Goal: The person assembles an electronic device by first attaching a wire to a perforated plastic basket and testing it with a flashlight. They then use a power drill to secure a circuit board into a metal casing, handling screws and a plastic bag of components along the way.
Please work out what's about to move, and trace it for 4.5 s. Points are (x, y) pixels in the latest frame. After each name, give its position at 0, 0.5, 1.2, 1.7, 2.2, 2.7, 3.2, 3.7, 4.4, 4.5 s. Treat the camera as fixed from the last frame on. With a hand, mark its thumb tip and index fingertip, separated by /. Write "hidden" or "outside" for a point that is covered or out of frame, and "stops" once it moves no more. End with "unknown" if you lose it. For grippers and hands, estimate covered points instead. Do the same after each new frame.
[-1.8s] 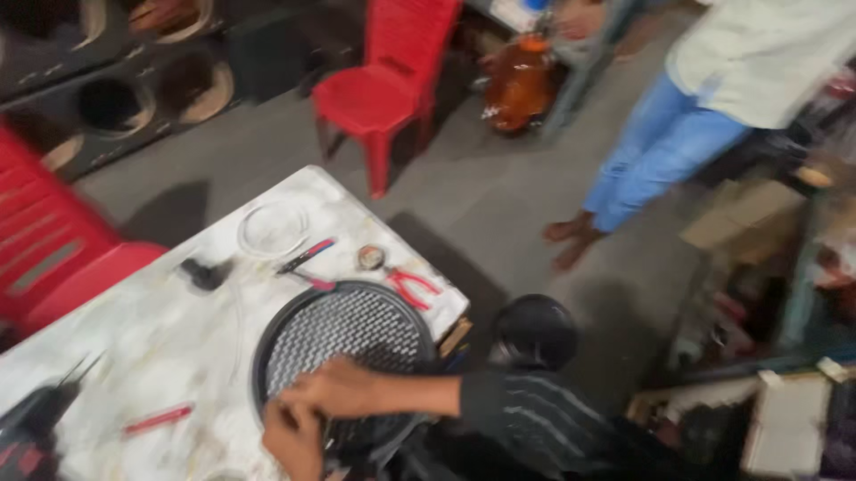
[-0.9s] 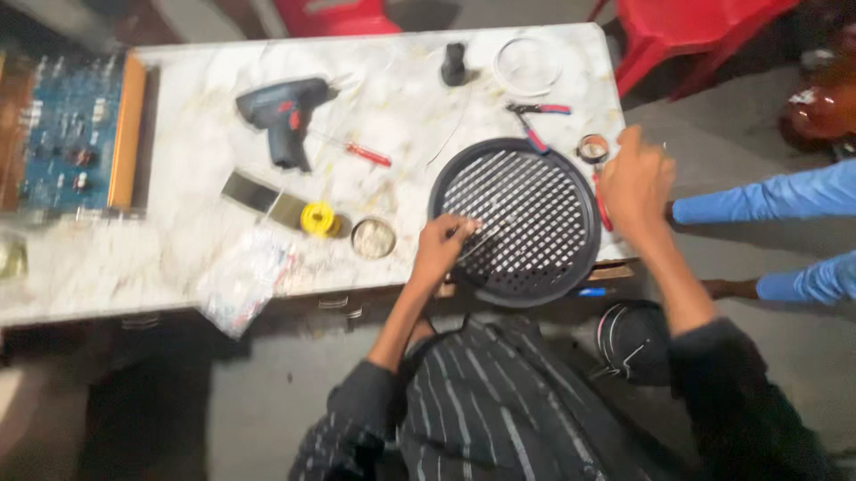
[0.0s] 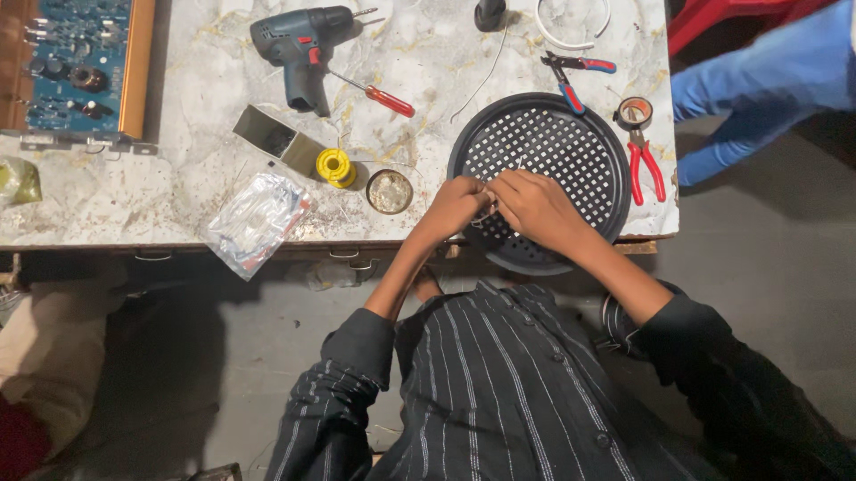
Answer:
black drill battery pack: (490, 13) (490, 13) (490, 13) (490, 13) (489, 20) (425, 196) (436, 216) (438, 221) (447, 218) (447, 218)
left hand: (486, 198)/(486, 204) (487, 192)/(484, 197) (460, 163)/(473, 163) (450, 99)/(441, 96) (506, 17)/outside (444, 202)/(426, 182) (439, 231)/(428, 199) (440, 238)/(431, 205) stops
right hand: (498, 204)/(497, 192) (496, 195)/(495, 191) (592, 70)/(600, 67) (470, 190)/(470, 180) (492, 219)/(489, 215) (484, 193)/(479, 189) (462, 207)/(461, 196) stops

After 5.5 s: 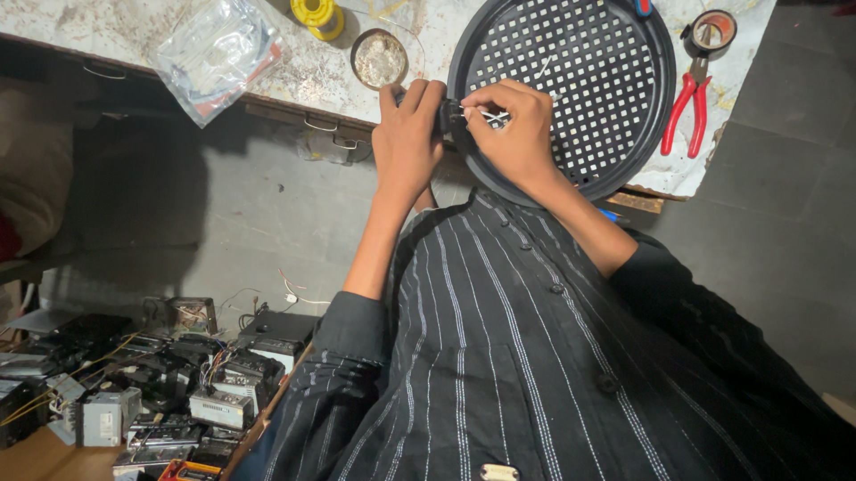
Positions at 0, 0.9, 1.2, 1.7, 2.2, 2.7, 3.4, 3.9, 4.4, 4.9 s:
black drill battery pack: (439, 116) (436, 123) (448, 125) (447, 127) (445, 126) (445, 126) (443, 125) (445, 125) (446, 124) (453, 16)
left hand: (435, 134)/(442, 91) (449, 139)/(424, 98) (447, 148)/(440, 106) (449, 150)/(436, 108) (447, 151)/(434, 109) (436, 157)/(432, 107) (440, 151)/(431, 108) (440, 157)/(430, 109) (443, 157)/(432, 108) (476, 31)/(447, 6)
right hand: (471, 109)/(468, 101) (479, 107)/(479, 99) (472, 112)/(476, 104) (471, 117)/(476, 113) (471, 119)/(475, 119) (469, 121)/(474, 119) (466, 122)/(469, 113) (466, 122)/(472, 115) (469, 121)/(472, 115) (593, 138)/(587, 132)

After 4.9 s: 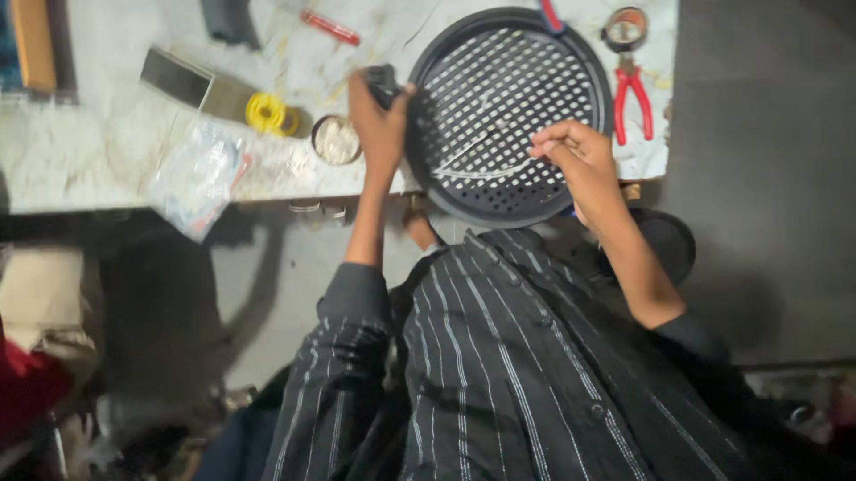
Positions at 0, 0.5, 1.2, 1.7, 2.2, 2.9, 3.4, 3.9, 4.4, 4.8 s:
round black perforated grille with white wire: (507, 118) (499, 122) (611, 201) outside outside (701, 340) (655, 276) (634, 261) (627, 261) (639, 260)
black drill battery pack: (381, 86) (379, 43) (373, 50) stops
left hand: (409, 87)/(376, 74) (400, 51)/(351, 17) (367, 168)/(358, 125) (762, 389)/(843, 367) outside (657, 324)/(637, 310) (660, 253)/(661, 223) (637, 238)/(643, 210) (650, 213)/(632, 212) (654, 206)/(647, 221)
right hand: (550, 147)/(542, 143) (550, 195)/(560, 189) (695, 276)/(710, 267) outside unknown

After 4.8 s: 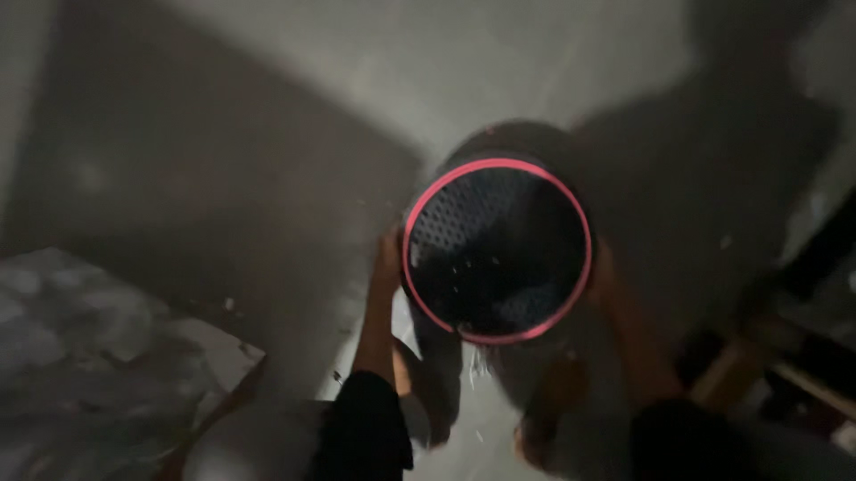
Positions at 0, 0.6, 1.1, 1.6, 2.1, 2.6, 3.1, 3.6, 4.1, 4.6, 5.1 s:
round black perforated grille with white wire: (498, 250) (469, 201) outside outside outside hidden hidden hidden hidden hidden hidden
left hand: (398, 193)/(430, 205) (57, 244)/(199, 238) unknown
right hand: (581, 222)/(566, 231) outside/(665, 75) unknown

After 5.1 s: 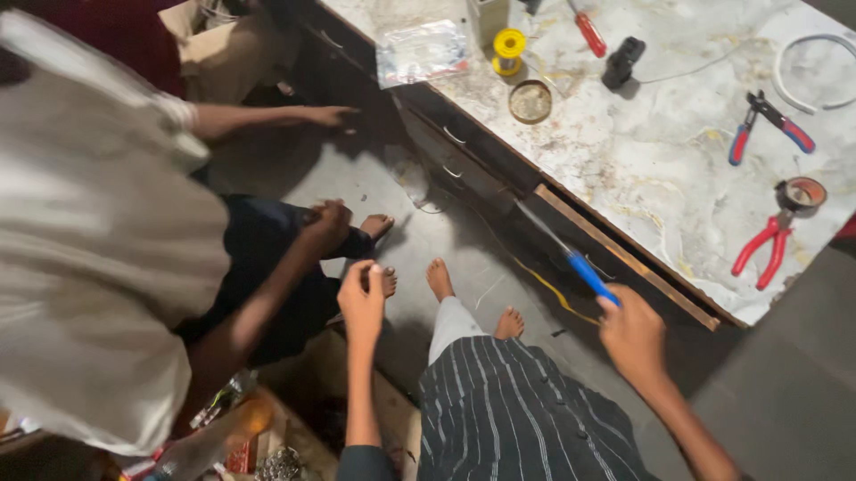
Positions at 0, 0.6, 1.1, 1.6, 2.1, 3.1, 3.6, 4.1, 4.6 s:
blue-handled soldering iron: (584, 273) (395, 94) (339, 49) stops
clear plastic bag of components: (424, 53) (424, 53) (424, 53) (424, 53) (418, 44) (390, 5) (387, 14) (384, 28) (371, 27)
left hand: (375, 268)/(375, 267) (317, 292)/(324, 296) (316, 266)/(311, 263) (264, 198)/(265, 192) (463, 95)/(448, 65) (419, 16)/(404, 5) (427, 22)/(409, 15) (426, 36)/(410, 23) (410, 32)/(389, 4)
right hand: (610, 303)/(609, 291) (407, 115)/(413, 124) (335, 64)/(343, 65) (290, 210)/(287, 193) (505, 149)/(543, 95) outside outside outside outside/(610, 1)

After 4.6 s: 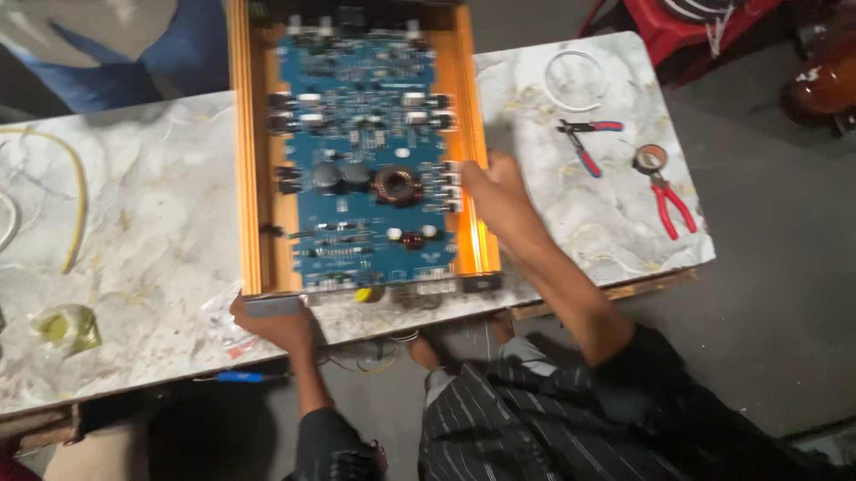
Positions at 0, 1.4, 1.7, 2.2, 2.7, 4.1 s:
orange metal casing with blue circuit board: (364, 150) (536, 216) (531, 206) (523, 192) (518, 182) (504, 214)
red-handled screwdriver: hidden (410, 191) (408, 204) (414, 205) stops
left hand: (279, 293)/(238, 293) (417, 203)/(406, 176) (428, 213)/(406, 197) (432, 229)/(408, 212) (447, 391)/(432, 392) (318, 346)/(342, 320)
right hand: (462, 167)/(451, 172) (579, 217)/(572, 214) (575, 201)/(572, 201) (564, 187)/(574, 192) (547, 168)/(570, 167) (342, 171)/(360, 117)

